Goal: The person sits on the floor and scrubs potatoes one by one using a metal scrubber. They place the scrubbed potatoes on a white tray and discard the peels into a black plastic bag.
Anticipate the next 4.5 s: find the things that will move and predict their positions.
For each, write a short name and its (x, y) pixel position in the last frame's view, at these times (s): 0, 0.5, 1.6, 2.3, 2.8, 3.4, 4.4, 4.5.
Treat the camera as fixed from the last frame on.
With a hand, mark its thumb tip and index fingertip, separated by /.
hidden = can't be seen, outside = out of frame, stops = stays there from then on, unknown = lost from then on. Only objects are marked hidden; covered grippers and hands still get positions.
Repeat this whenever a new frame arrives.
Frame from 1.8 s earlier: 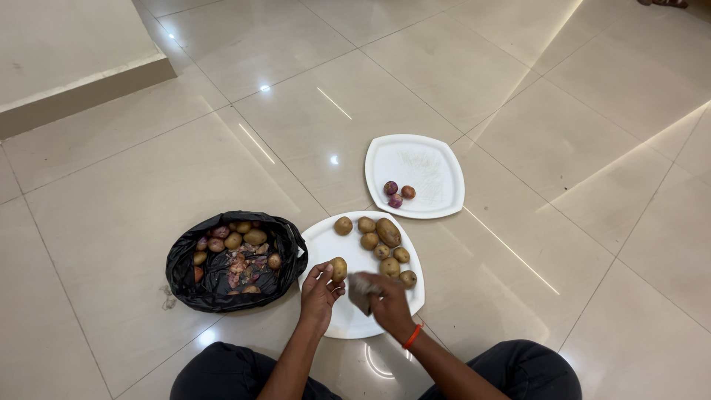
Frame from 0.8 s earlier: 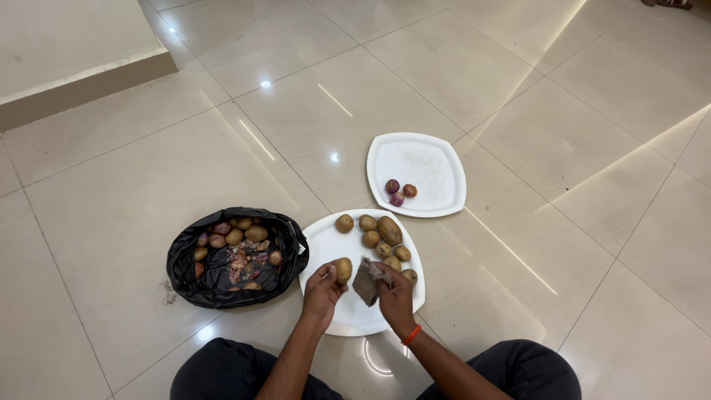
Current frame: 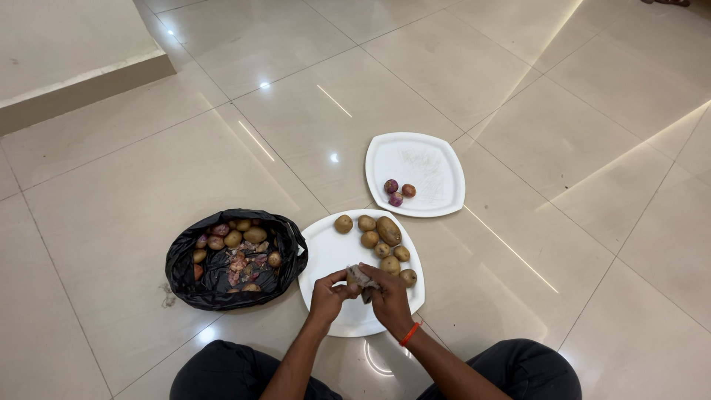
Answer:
small brown potato: (352, 282) (349, 276) (360, 290) (356, 286) (348, 275) (356, 290) (343, 265) (339, 265)
left hand: (356, 287)/(356, 272) (347, 277)/(354, 270) (366, 301)/(359, 282) (364, 299)/(357, 276) (356, 286)/(346, 264) (367, 300)/(358, 287) (339, 265)/(348, 278) (336, 265)/(344, 277)

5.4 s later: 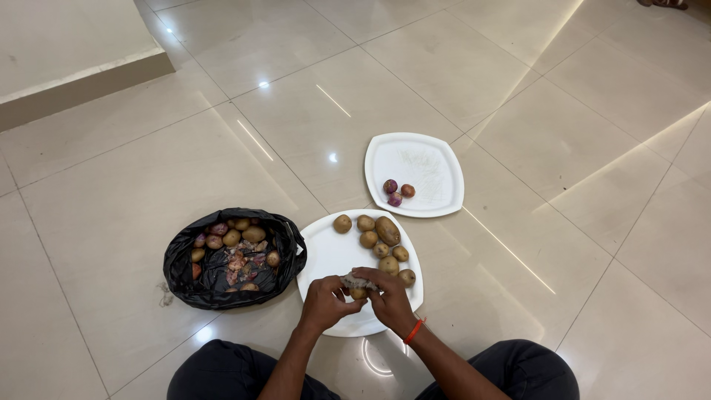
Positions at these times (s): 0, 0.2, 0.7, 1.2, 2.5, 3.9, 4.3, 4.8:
small brown potato: (358, 291) (345, 276) (352, 282) (358, 288) hidden (345, 280) (345, 270) (358, 283)
gray scrubbing pad: (357, 282) (354, 292) (352, 288) (365, 276) (355, 289) (369, 277) (365, 280) (368, 272)
left hand: (363, 303)/(351, 290) (352, 291)/(345, 269) (360, 302)/(350, 287) (362, 303)/(353, 284) (355, 296)/(355, 286) (353, 286)/(341, 266) (352, 277)/(351, 263) (354, 290)/(364, 273)

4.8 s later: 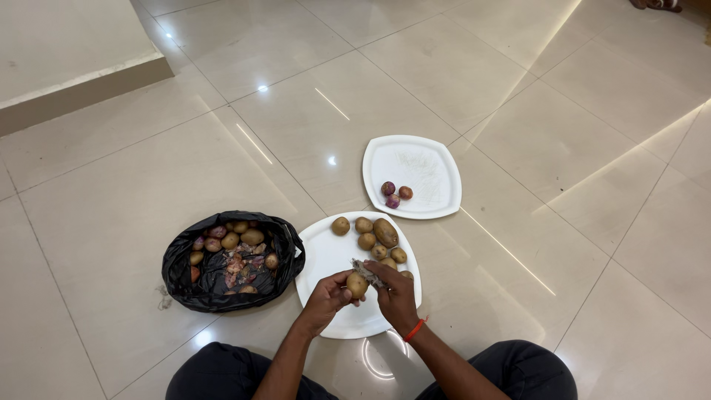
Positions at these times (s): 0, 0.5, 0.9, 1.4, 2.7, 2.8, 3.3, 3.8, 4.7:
gray scrubbing pad: (367, 273) (366, 273) (350, 286) (356, 287) (372, 280) (369, 282) (360, 280) (345, 296) (365, 281)
left hand: (353, 292)/(363, 275) (356, 294)/(359, 266) (352, 296)/(342, 251) (359, 303)/(347, 254) (358, 291)/(353, 272) (361, 294)/(355, 274) (345, 272)/(358, 287) (341, 278)/(350, 288) (336, 269)/(344, 283)
right hand: (373, 281)/(365, 264) (374, 283)/(364, 266) (362, 298)/(345, 290) (368, 289)/(355, 278) (374, 274)/(369, 268) (369, 277)/(363, 273) (369, 289)/(356, 272) (363, 300)/(347, 295) (373, 285)/(361, 268)

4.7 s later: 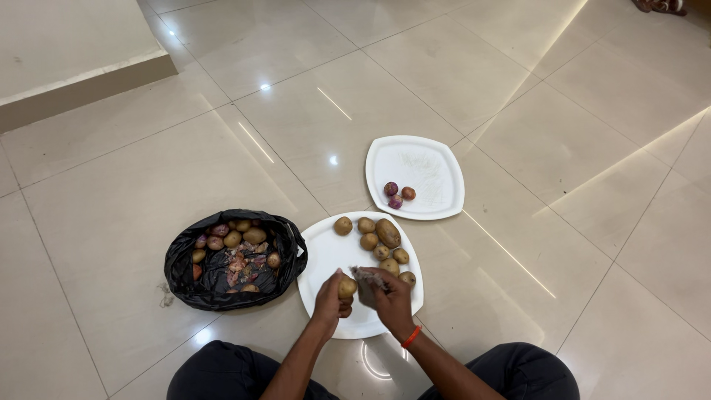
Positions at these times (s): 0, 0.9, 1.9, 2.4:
gray scrubbing pad: (367, 282) (366, 299) (355, 285) (368, 274)
left hand: (338, 270)/(345, 284) (346, 276)/(343, 278) (338, 272)/(342, 283) (350, 277)/(355, 271)
right hand: (374, 286)/(362, 270) (363, 286)/(357, 284) (368, 292)/(356, 276) (370, 278)/(365, 266)

